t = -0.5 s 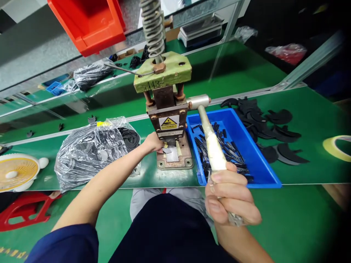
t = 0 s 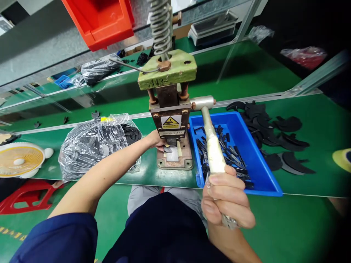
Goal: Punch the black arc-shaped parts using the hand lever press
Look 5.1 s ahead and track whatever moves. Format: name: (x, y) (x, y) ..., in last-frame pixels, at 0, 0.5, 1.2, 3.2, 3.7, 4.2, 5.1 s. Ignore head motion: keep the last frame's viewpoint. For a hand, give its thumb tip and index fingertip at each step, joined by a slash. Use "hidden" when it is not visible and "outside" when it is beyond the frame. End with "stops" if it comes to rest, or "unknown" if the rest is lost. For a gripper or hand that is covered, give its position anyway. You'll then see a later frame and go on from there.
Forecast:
tape-wrapped press lever: hidden (230, 157) (265, 113) stops
black arc-shaped part: (167, 149) (166, 149) (151, 160) hidden (107, 113) stops
left hand: (168, 145)/(168, 141) (168, 148)/(164, 146) (149, 166)/(150, 163) unknown

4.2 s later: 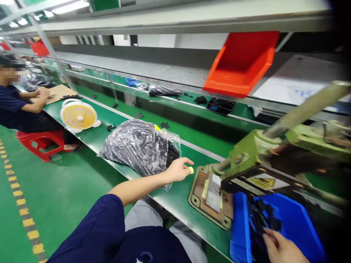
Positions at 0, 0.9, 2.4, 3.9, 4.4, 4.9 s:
tape-wrapped press lever: (321, 196) (321, 196) (321, 196) hidden (306, 251) (296, 245)
small black plastic strip: hidden (218, 228) (216, 200) (217, 186) hidden hidden
left hand: (190, 171)/(192, 165) (215, 224)/(219, 224) (210, 197)/(214, 197) (206, 185)/(215, 188) (186, 170)/(190, 170) (175, 169)/(175, 167)
right hand: (264, 231)/(261, 231) (219, 234)/(219, 229) (230, 224)/(223, 227) unknown

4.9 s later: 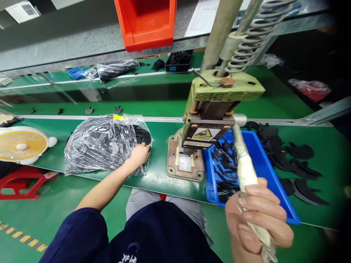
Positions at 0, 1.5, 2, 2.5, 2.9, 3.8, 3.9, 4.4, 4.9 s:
tape-wrapped press lever: (247, 172) (254, 171) (255, 171) (251, 173) (249, 173) stops
left hand: (147, 153)/(148, 151) (179, 153)/(175, 150) (181, 152)/(177, 147) unknown
right hand: (242, 220)/(248, 224) (244, 216)/(247, 222) (236, 217)/(247, 221) (237, 213)/(244, 217) (238, 212)/(244, 218) (239, 210)/(249, 220) stops

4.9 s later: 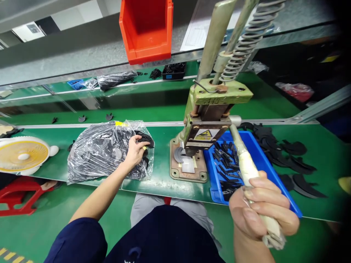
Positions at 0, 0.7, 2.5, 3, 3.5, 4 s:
tape-wrapped press lever: (248, 168) (248, 168) hidden (247, 166) (314, 162) (312, 137)
black arc-shaped part: (178, 154) (178, 154) (183, 159) (183, 160) (182, 160) (170, 171)
black arc-shaped part: (144, 140) (174, 155) hidden hidden hidden hidden
left hand: (143, 146)/(148, 144) (172, 155)/(174, 152) (180, 157)/(184, 151) unknown

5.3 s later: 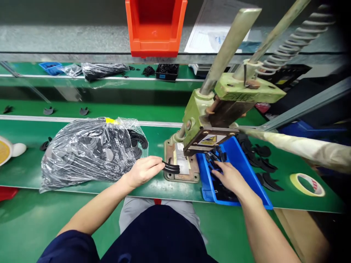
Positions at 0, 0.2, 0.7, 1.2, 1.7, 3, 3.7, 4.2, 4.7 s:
tape-wrapped press lever: (299, 146) (299, 146) (299, 146) (299, 146) (299, 146) (299, 146) (299, 146) (299, 146) (291, 155)
black arc-shaped part: (171, 168) (164, 148) (149, 137) (135, 125) (121, 114) stops
small black plastic strip: hidden hidden hidden hidden (189, 177) (189, 190) (183, 174) (181, 153) (183, 153)
left hand: (158, 169)/(163, 168) (156, 151)/(159, 150) unknown
right hand: (212, 168)/(211, 163) (211, 173)/(207, 169) (213, 171)/(210, 170) (213, 166)/(213, 166) (199, 179)/(198, 177) (190, 192)/(189, 189) (191, 181)/(188, 177) (218, 182)/(215, 180) unknown

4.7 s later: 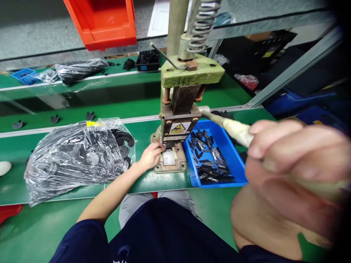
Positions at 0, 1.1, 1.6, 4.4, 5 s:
tape-wrapped press lever: (244, 134) (216, 155) (217, 156) hidden (216, 156)
left hand: (158, 153)/(166, 151) (133, 146)/(132, 145) (137, 159)/(143, 151) (164, 151)/(159, 148) (162, 149)/(160, 147)

